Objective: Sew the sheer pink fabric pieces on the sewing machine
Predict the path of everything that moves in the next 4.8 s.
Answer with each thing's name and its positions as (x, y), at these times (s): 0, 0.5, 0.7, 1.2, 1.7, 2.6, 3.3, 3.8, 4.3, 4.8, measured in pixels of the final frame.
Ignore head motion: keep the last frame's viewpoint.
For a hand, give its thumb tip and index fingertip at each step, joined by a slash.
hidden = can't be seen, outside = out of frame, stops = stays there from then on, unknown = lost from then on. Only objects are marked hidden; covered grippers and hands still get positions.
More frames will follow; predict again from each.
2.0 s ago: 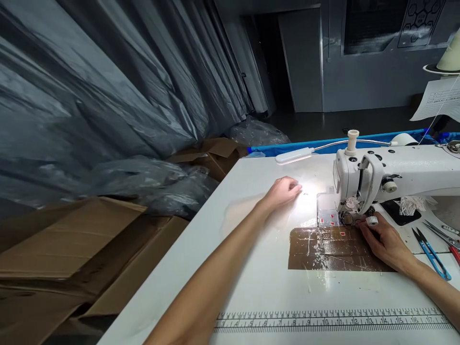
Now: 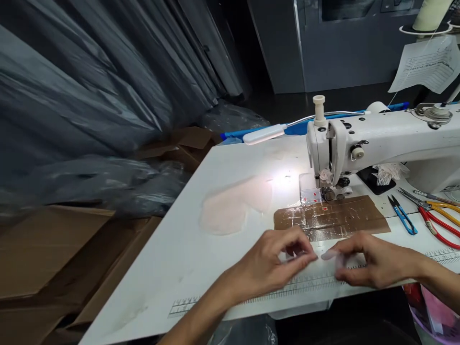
sheer pink fabric piece: (323, 273) (326, 216) (323, 219) (327, 217) (305, 221) (313, 221) stops
left hand: (316, 255)/(311, 262) (306, 208)/(308, 203) (320, 226)/(314, 228) (316, 229)/(312, 222) (309, 215)/(306, 204) (310, 233)/(308, 209) (311, 221)/(301, 206) (305, 226)/(302, 207) (306, 220)/(300, 205) (305, 222)/(300, 205)
right hand: (338, 277)/(320, 264) (339, 209)/(349, 210) (339, 210)/(339, 214) (342, 199)/(344, 206) (311, 216)/(307, 216) (328, 217)/(316, 210) (333, 212)/(320, 207) (331, 215)/(317, 206) (334, 216)/(320, 213) (339, 208)/(324, 204)

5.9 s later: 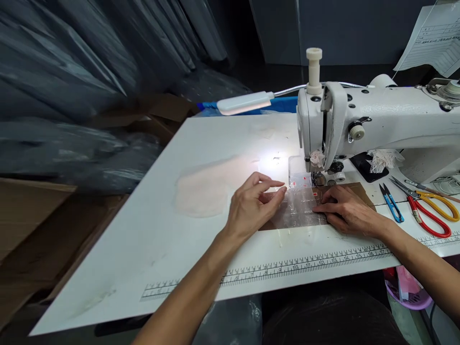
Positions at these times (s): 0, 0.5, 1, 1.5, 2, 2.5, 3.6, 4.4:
sheer pink fabric piece: (296, 206) (305, 207) (303, 207) (304, 204) (305, 204) (305, 205) (306, 201) (307, 197)
left hand: (284, 188)/(284, 188) (308, 206)/(313, 195) (308, 193)/(312, 181) (307, 195)/(312, 181) (308, 196)/(314, 181) (309, 197)/(316, 182) (310, 195)/(313, 191) (309, 196)/(312, 191)
right hand: (326, 213)/(311, 211) (326, 213)/(311, 212) (323, 205)/(309, 197) stops

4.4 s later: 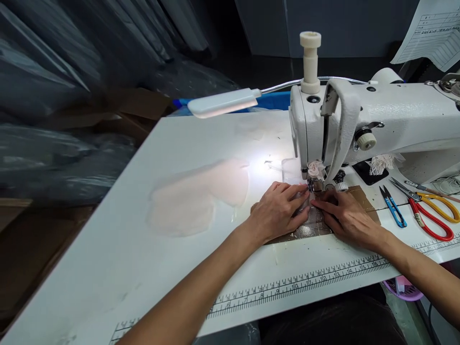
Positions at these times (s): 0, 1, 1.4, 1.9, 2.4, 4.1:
sheer pink fabric piece: (305, 205) (305, 200) (304, 197) (305, 199) (302, 193) (297, 180)
left hand: (308, 205)/(310, 197) (299, 219)/(303, 208) (307, 217)/(313, 213) (310, 226)/(316, 222) (309, 227)/(312, 225) (304, 207)/(310, 193)
right hand: (323, 211)/(309, 204) (335, 198)/(321, 196) (333, 196)/(322, 203) (324, 206)/(312, 206) (323, 206)/(311, 204) (331, 187)/(334, 199)

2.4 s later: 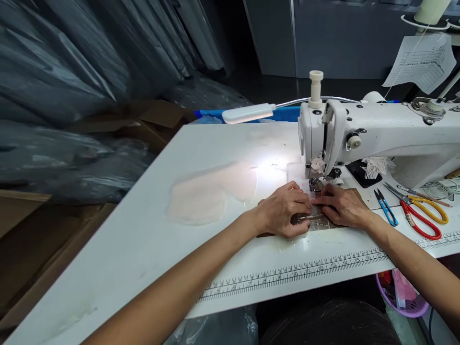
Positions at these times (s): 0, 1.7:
sheer pink fabric piece: (303, 192) (299, 181)
left hand: (309, 220)/(311, 221) (305, 205)/(310, 193)
right hand: (322, 205)/(311, 204) (329, 187)/(332, 198)

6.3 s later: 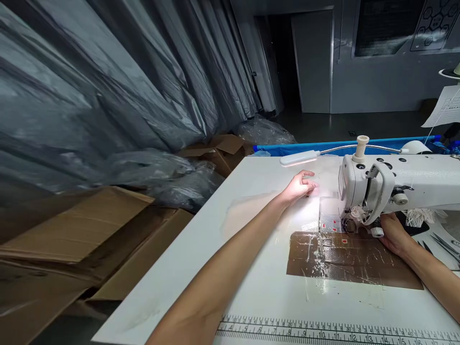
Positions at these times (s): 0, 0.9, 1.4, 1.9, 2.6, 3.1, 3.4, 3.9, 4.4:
sheer pink fabric piece: (243, 213) (243, 213) (240, 229) (241, 231) outside (356, 270) (358, 258) (355, 252) (331, 258)
left hand: (313, 186)/(315, 176) (239, 210)/(240, 208) (238, 209)/(242, 206) (249, 216)/(257, 215) outside/(395, 301) (331, 252)/(337, 238) (332, 249)/(336, 239) (331, 219)/(335, 220) (323, 229)/(325, 225)
right hand: (362, 210)/(371, 213) (369, 221)/(380, 221) unknown

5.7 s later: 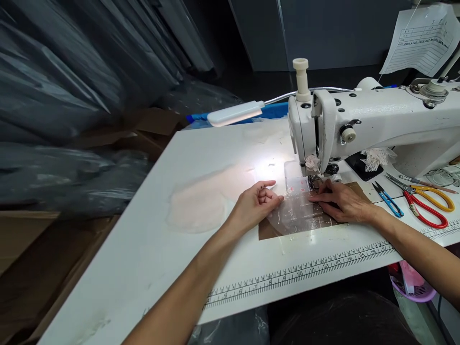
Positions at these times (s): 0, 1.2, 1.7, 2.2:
left hand: (288, 197)/(278, 185) (288, 198)/(279, 186) (303, 197)/(304, 199) (307, 197)/(310, 185)
right hand: (320, 204)/(308, 202) (323, 213)/(308, 213) (323, 213)/(308, 213) (322, 205)/(308, 202)

